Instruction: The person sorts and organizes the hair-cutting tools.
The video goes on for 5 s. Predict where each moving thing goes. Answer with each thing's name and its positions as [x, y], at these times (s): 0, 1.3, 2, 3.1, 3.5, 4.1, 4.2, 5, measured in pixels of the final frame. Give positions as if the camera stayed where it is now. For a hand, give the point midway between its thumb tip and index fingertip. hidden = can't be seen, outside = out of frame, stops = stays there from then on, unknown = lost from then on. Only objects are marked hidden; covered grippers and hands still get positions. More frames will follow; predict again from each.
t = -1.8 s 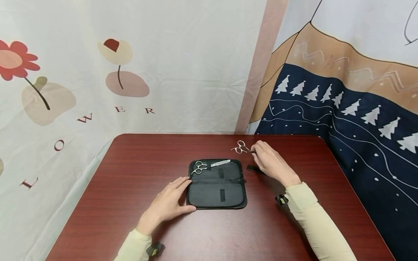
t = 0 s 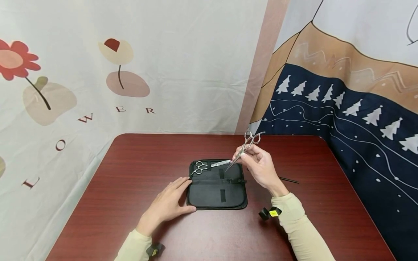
silver straight-blade hair scissors: [242, 152] [238, 155] [236, 157] [227, 163] [226, 163] [225, 162] [225, 162] [224, 172]
right hand: [233, 154] [230, 158] [228, 161] [223, 166] [223, 166] [233, 153] [237, 151] [227, 166]

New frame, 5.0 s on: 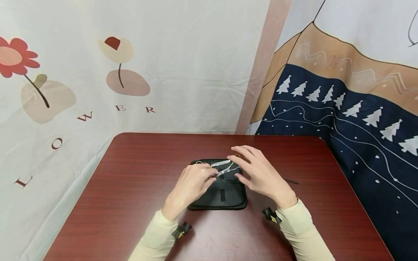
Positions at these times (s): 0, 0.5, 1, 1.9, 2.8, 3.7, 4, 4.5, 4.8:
silver straight-blade hair scissors: [224, 172] [224, 174] [224, 174] [225, 170] [227, 166] [227, 165] [228, 165] [231, 164] [236, 166]
left hand: [211, 178] [209, 180] [209, 180] [211, 174] [209, 174] [189, 187] [189, 193] [190, 198] [190, 198]
right hand: [227, 166] [227, 168] [226, 170] [228, 168] [231, 165] [235, 163] [235, 163] [236, 163] [240, 165]

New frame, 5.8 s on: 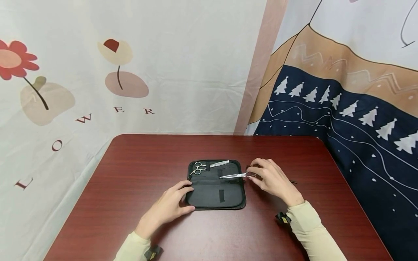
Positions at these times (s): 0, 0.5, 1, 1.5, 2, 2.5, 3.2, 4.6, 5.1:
silver straight-blade hair scissors: [241, 175] [242, 176] [243, 173] [237, 172] [235, 173] [232, 173] [224, 174] [215, 175] [216, 175]
right hand: [243, 175] [243, 176] [244, 174] [237, 173] [235, 172] [232, 171] [225, 173] [216, 174] [225, 170]

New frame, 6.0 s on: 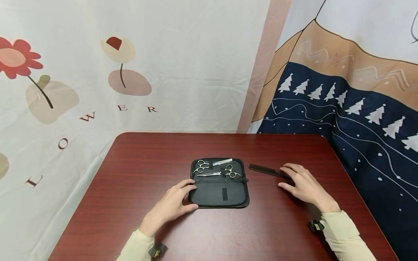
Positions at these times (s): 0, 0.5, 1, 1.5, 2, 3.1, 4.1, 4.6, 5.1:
black tail comb: [274, 173] [274, 173] [276, 174] [277, 175] [277, 176] [260, 166] [227, 159] [227, 158] [231, 155]
right hand: [275, 177] [278, 179] [280, 180] [281, 179] [283, 180] [264, 167] [235, 161] stops

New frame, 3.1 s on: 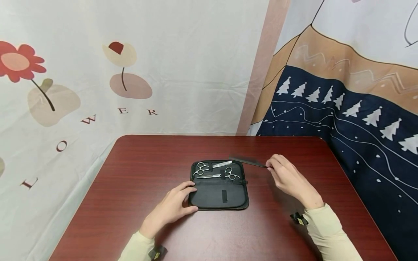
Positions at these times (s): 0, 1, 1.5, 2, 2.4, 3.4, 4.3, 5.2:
black tail comb: [257, 164] [225, 158] [224, 159] [226, 158] [228, 155] [228, 153] [222, 160] [220, 159]
left hand: [191, 199] [191, 200] [191, 199] [192, 197] [198, 177] [211, 156] stops
right hand: [263, 169] [234, 163] [232, 164] [234, 162] [236, 161] [235, 160] [229, 166] [225, 165]

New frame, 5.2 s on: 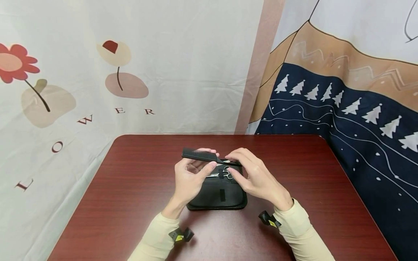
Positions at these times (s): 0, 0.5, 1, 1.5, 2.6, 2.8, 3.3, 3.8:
black tail comb: [216, 159] [213, 158] [205, 155] [203, 160] [203, 172] [203, 173] [204, 177] [206, 179]
left hand: [208, 158] [206, 157] [202, 157] [198, 162] [190, 173] [191, 174] [194, 177] [196, 179]
right hand: [222, 165] [221, 161] [229, 154] [231, 154] [218, 166] [214, 170] [210, 177] [211, 179]

